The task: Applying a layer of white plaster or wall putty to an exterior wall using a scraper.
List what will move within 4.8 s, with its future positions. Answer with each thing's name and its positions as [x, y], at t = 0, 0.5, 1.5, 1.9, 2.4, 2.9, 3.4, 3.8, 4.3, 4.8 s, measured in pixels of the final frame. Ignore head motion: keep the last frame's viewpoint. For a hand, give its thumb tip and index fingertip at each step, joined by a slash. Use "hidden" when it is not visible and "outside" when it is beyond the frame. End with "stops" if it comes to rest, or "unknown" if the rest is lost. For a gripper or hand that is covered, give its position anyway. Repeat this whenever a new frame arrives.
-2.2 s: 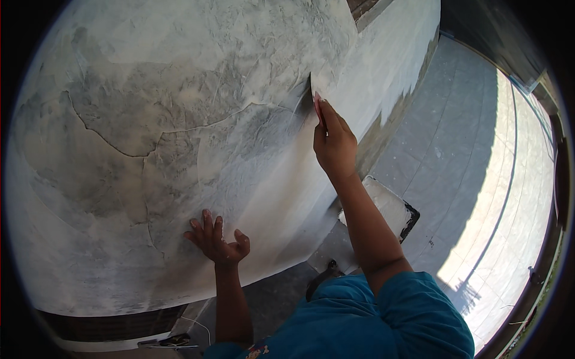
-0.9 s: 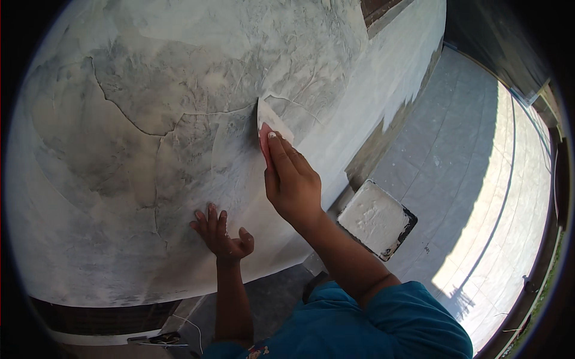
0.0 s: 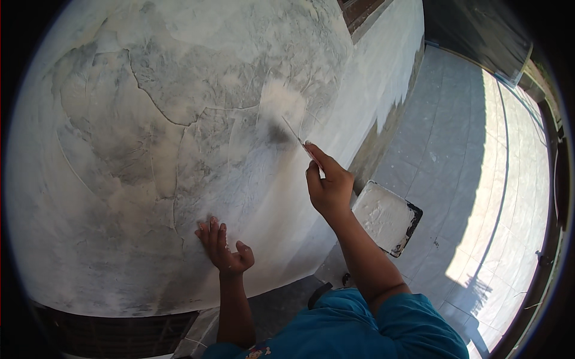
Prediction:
red-handled putty scraper: [301, 142] [271, 160] [267, 121] [312, 81] [280, 133] [270, 159] [259, 172] [291, 109] [294, 121] [241, 101]
right hand: [311, 165]/[305, 146] [295, 170]/[285, 149] [264, 158]/[262, 127] [320, 114]/[314, 84] [299, 158]/[289, 132] [295, 173]/[283, 148] [270, 189]/[259, 169] [296, 142]/[289, 118] [303, 151]/[298, 128] [240, 139]/[230, 108]

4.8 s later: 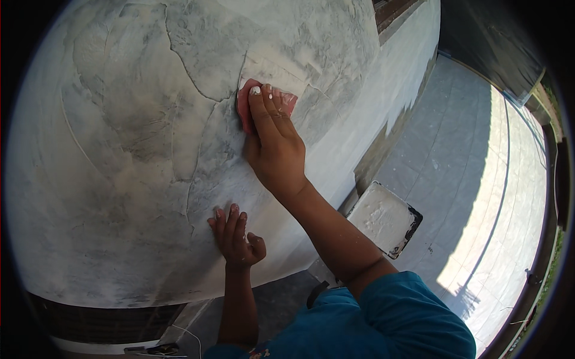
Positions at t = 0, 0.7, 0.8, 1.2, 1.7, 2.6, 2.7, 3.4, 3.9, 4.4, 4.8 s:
red-handled putty scraper: [270, 85] [307, 95] [297, 121] [284, 82] [258, 96] [203, 179] [203, 218] [225, 134] [292, 211] [391, 215] [409, 223]
left hand: [247, 234]/[241, 214] [243, 237]/[237, 216] [244, 236]/[239, 216] [247, 238]/[241, 218] [249, 240]/[245, 219] [238, 257]/[236, 240] [239, 256]/[239, 240] [238, 254]/[243, 239] [242, 254]/[250, 250] [304, 298]/[302, 290] [366, 262]/[361, 257]
right hand: [262, 125]/[258, 91] [324, 130]/[318, 99] [306, 154]/[298, 129] [303, 132]/[292, 95] [279, 152]/[268, 108] [216, 221]/[195, 200] [221, 248]/[198, 229] [252, 189]/[231, 162] [310, 234]/[299, 203] [396, 219]/[395, 212] [414, 221]/[411, 219]

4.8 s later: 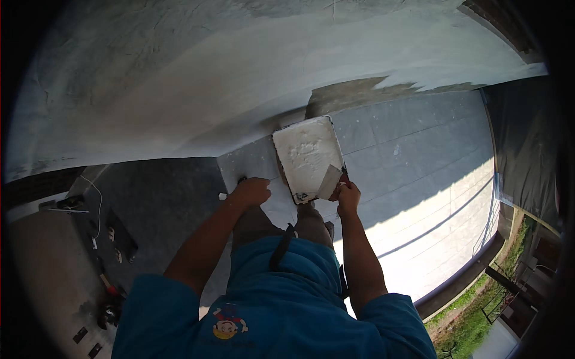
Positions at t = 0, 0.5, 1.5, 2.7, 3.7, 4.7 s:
red-handled putty scraper: [334, 183] [330, 171] [303, 176] [311, 177] [298, 172] [335, 147]
left hand: [267, 191]/[266, 182] [281, 186]/[281, 185] [282, 187]/[285, 184] stops
right hand: [340, 185]/[339, 181] [336, 171]/[337, 167] [309, 174]/[309, 170] [314, 184]/[308, 179] [305, 166]/[304, 163] [333, 155]/[330, 146]

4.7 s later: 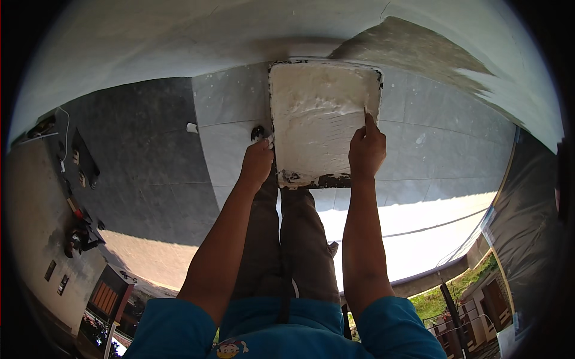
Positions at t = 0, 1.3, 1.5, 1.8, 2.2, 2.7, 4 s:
red-handled putty scraper: [367, 121] [306, 130] [309, 129] [319, 131] [317, 133] [306, 133] [318, 138]
right hand: [360, 132]/[360, 115] [318, 131]/[316, 122] [318, 133]/[315, 124] [324, 135]/[323, 128] [329, 133]/[328, 126] [314, 134]/[315, 129] [327, 133]/[330, 135]

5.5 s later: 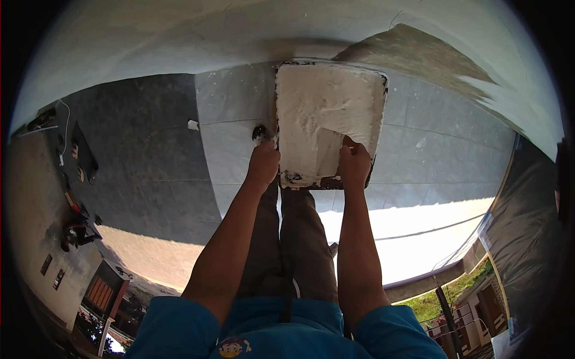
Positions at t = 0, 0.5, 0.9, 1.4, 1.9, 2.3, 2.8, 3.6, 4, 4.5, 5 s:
red-handled putty scraper: [334, 153] [326, 156] [323, 154] [323, 140] [323, 146] [325, 149] [326, 154] [306, 149] [321, 145] [317, 155] [320, 143]
right hand: [340, 149]/[345, 151] [336, 147]/[340, 149] [331, 145]/[337, 145] [331, 134]/[336, 137] [332, 139]/[337, 142] [334, 139]/[340, 141] [335, 148]/[340, 150] [318, 147]/[324, 145] [328, 140]/[334, 139] [325, 146]/[331, 147] [328, 140]/[335, 141]

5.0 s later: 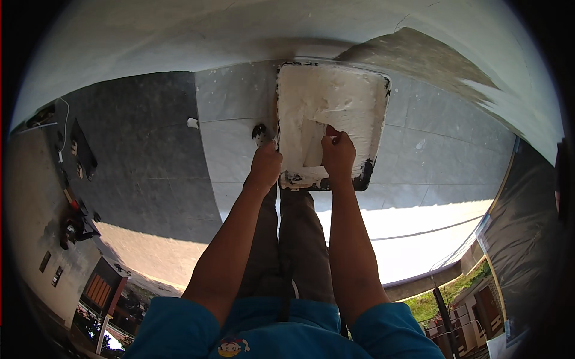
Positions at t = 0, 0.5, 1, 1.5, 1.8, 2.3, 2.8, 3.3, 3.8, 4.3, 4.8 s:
red-handled putty scraper: [318, 144] [319, 157] [331, 153] [328, 149] [325, 159] [328, 150] [326, 153] [318, 150] [323, 145] [325, 160] [331, 150]
right hand: [327, 140]/[333, 142] [327, 149]/[334, 150] [337, 149]/[343, 151] [335, 141]/[341, 141] [337, 149]/[342, 151] [337, 145]/[343, 149] [334, 145]/[340, 148] [327, 140]/[333, 140] [331, 139]/[338, 140] [335, 147]/[341, 147] [336, 144]/[343, 146]

